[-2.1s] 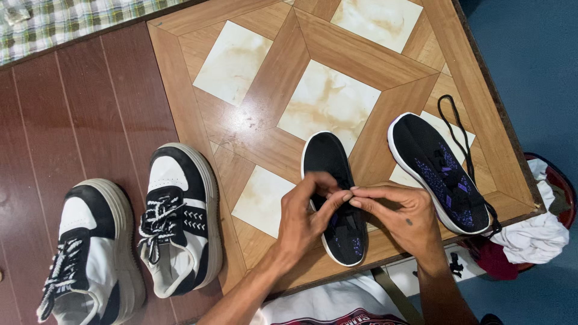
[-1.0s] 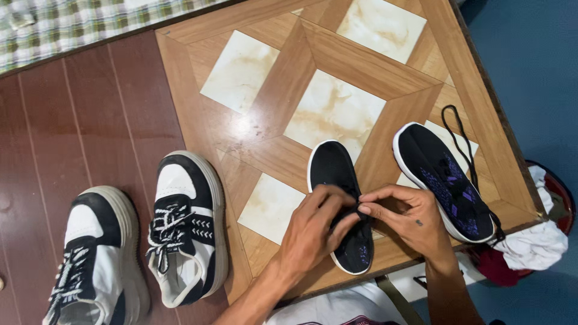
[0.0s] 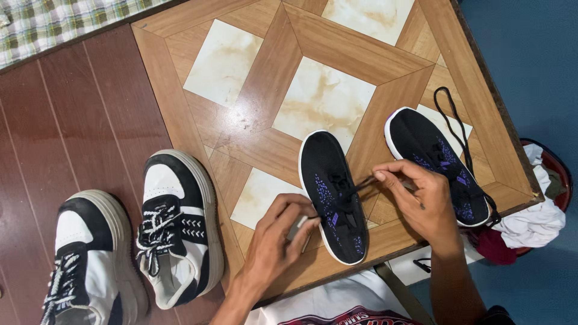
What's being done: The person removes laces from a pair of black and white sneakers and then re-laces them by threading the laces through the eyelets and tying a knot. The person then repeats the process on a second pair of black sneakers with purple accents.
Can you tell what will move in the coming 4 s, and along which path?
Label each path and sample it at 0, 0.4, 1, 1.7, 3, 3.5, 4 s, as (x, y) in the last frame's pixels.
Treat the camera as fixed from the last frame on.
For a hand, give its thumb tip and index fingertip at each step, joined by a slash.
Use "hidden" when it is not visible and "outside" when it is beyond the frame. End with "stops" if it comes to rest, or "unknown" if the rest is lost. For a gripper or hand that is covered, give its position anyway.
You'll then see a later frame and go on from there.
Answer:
black shoelace: (343, 197) (356, 213) stops
black shoelace: (462, 137) (462, 137) (482, 127) (400, 156) (371, 214) stops
black sneaker with purple accents: (437, 164) (437, 164) (437, 164) (437, 164) (433, 183) (417, 179) (420, 183)
left hand: (320, 227)/(315, 211) (324, 260)/(327, 231) (371, 194)/(386, 184) (424, 137)/(411, 127) (409, 165)/(425, 153) (387, 172)/(395, 164) (392, 178)/(392, 170)
right hand: (380, 175)/(377, 167) (491, 156)/(494, 148) (486, 137)/(491, 133) (509, 192)/(500, 190) (432, 197)/(427, 161) (424, 188)/(438, 167) (438, 192)/(455, 201)

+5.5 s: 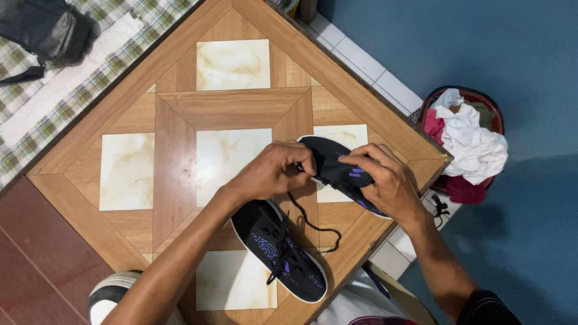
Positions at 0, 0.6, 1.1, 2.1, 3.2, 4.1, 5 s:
black shoelace: (312, 227) (314, 227) (314, 226) (349, 210) (353, 225) (351, 224) (348, 227)
black sneaker with purple accents: (345, 173) (346, 173) (346, 172) (347, 172) (350, 183) (353, 183) (349, 189)
left hand: (308, 179)/(306, 174) (308, 180)/(306, 176) (320, 188)/(323, 177) outside (324, 183)/(337, 176) (340, 155)/(345, 138) (384, 136)/(382, 134)
right hand: (354, 178)/(344, 159) (354, 178)/(343, 159) (353, 177)/(343, 158) (352, 179)/(348, 157) (356, 177)/(356, 169) (354, 177)/(361, 178) (354, 179)/(359, 174)

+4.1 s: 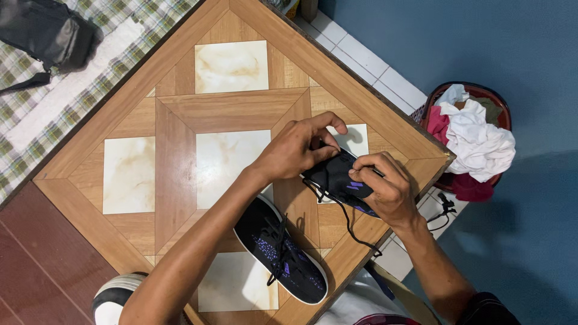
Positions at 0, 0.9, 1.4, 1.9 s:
black shoelace: (348, 221) (344, 224) (352, 253) (340, 244)
black sneaker with purple accents: (345, 181) (339, 187) (313, 169) (287, 151)
left hand: (336, 153)/(341, 135) (378, 133)/(375, 130) (422, 193)/(422, 185) (408, 205)/(415, 190)
right hand: (351, 174)/(358, 176) (351, 177)/(356, 172) (356, 183)/(358, 166) (378, 242)/(387, 228)

